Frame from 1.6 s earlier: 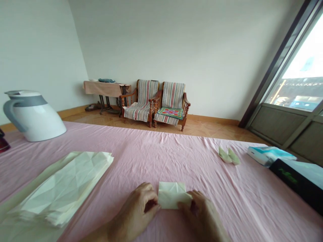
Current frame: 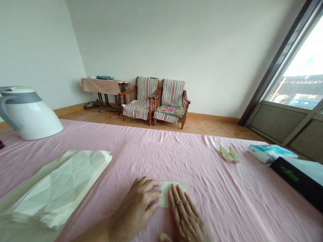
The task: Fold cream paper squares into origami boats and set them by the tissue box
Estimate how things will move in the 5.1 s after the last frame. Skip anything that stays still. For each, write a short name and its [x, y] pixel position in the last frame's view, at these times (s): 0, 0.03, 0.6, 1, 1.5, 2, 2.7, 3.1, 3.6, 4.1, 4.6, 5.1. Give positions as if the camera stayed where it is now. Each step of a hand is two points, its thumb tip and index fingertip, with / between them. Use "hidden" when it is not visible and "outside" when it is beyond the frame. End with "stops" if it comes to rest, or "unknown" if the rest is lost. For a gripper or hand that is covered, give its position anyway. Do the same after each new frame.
small folded cream paper: [171, 194] [171, 194] [170, 194] [172, 194] [174, 197] [177, 200] [174, 196] [173, 196] [169, 193] [169, 192] stops
left hand: [158, 202]/[167, 198] [157, 202]/[167, 198] [157, 202]/[166, 198] [156, 199]/[163, 182] [162, 197]/[164, 188] [170, 219]/[172, 216] [167, 212]/[168, 219] [168, 218]/[169, 226] [166, 222]/[166, 232] [166, 223]/[173, 225] [167, 222]/[177, 222] [168, 221]/[170, 230]
right hand: [163, 231]/[170, 193] [164, 230]/[171, 192] [166, 227]/[170, 193] [170, 224]/[175, 195] [181, 206]/[184, 184] [188, 219]/[179, 219] [198, 207]/[185, 205] [194, 212]/[180, 211] [179, 197]/[182, 202] [181, 193]/[183, 199] [184, 192]/[183, 185] [176, 213]/[167, 203]

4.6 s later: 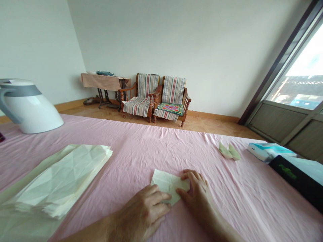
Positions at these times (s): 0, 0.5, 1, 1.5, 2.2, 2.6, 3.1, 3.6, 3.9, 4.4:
small folded cream paper: [170, 186] [169, 184] [169, 187] [169, 188] [172, 193] [172, 192] [171, 191] [171, 190] [172, 193] [169, 189]
left hand: [167, 214]/[176, 215] [167, 213]/[169, 222] [157, 209]/[172, 204] [164, 203]/[163, 210] [165, 201]/[171, 194] [163, 196]/[171, 186] [162, 189]/[168, 184] [166, 202]/[172, 208] [167, 205]/[170, 207] [169, 224]/[173, 205]
right hand: [183, 187]/[182, 180] [175, 206]/[167, 197] [173, 208]/[170, 193] [174, 207]/[168, 201] [179, 218]/[170, 210] [180, 216]/[170, 211] [175, 220]/[165, 206] [176, 222]/[166, 207] [180, 220]/[170, 218] [172, 221]/[171, 199]

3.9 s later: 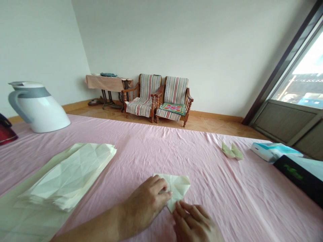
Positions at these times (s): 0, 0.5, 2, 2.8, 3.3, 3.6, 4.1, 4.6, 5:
left hand: [169, 201]/[172, 204] [171, 219]/[175, 201] [169, 208]/[173, 202] [170, 207]/[174, 202] [166, 191]/[174, 187] [166, 184]/[171, 182] [165, 183]/[169, 188] [163, 180]/[167, 185] [164, 182]/[168, 185]
right hand: [182, 216]/[172, 214] [174, 216]/[172, 196] [184, 181]/[182, 182] [182, 184]/[174, 176] [181, 188]/[176, 186] [181, 187]/[173, 183] [180, 184]/[173, 187] [181, 184]/[176, 187] [181, 184]/[176, 187]

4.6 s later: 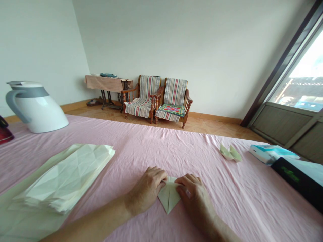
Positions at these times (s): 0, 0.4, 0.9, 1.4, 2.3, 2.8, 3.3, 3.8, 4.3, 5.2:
left hand: [162, 182]/[166, 187] [163, 184]/[167, 187] [164, 185]/[168, 185] [163, 185]/[167, 187] [163, 190]/[162, 193] [161, 196]/[171, 192] [160, 195]/[167, 191] [153, 195]/[159, 197] [153, 187]/[149, 194] [161, 177]/[159, 178]
right hand: [180, 186]/[175, 189] [180, 187]/[175, 189] [177, 188]/[175, 190] [177, 188]/[175, 192] [186, 192]/[181, 198] [190, 194]/[177, 186] [173, 198]/[166, 186] [174, 201]/[173, 187] [183, 192]/[182, 191] [183, 191]/[181, 180]

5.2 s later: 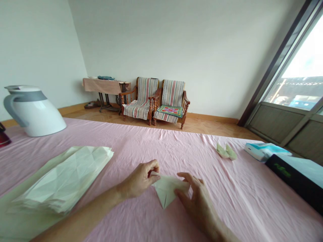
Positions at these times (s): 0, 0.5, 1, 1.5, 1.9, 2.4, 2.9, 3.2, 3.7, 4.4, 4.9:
small folded cream paper: [168, 189] [170, 187] [168, 186] [169, 184] [170, 184] [170, 184] [169, 184] [171, 184] [169, 180] [170, 184] [170, 183]
left hand: [159, 176]/[157, 177] [162, 185]/[159, 191] [160, 191]/[157, 196] [157, 186]/[154, 191] [158, 182]/[152, 187] [156, 183]/[151, 186] [156, 182]/[160, 182] [162, 192]/[167, 193] [160, 193]/[165, 193] [156, 190]/[155, 195] [156, 188]/[156, 195]
right hand: [180, 189]/[178, 179] [187, 192]/[178, 193] [175, 196]/[170, 199] [184, 192]/[185, 202] [185, 187]/[188, 197] [185, 187]/[189, 196] [185, 187]/[188, 195] [188, 186]/[187, 190] [169, 203]/[166, 187] [176, 204]/[181, 192] [176, 200]/[180, 188]

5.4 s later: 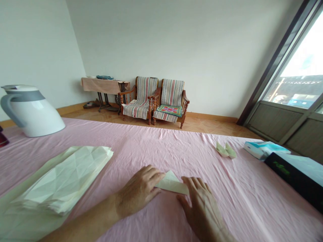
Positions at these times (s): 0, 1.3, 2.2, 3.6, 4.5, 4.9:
left hand: [161, 188]/[169, 178] [166, 203]/[174, 192] [166, 202]/[174, 192] [166, 201]/[175, 192] [169, 203]/[174, 193] [156, 176]/[155, 180]
right hand: [183, 192]/[181, 180] [185, 191]/[187, 185] [187, 190]/[184, 179] [186, 188]/[180, 188] [180, 199]/[177, 189] [180, 201]/[175, 193]

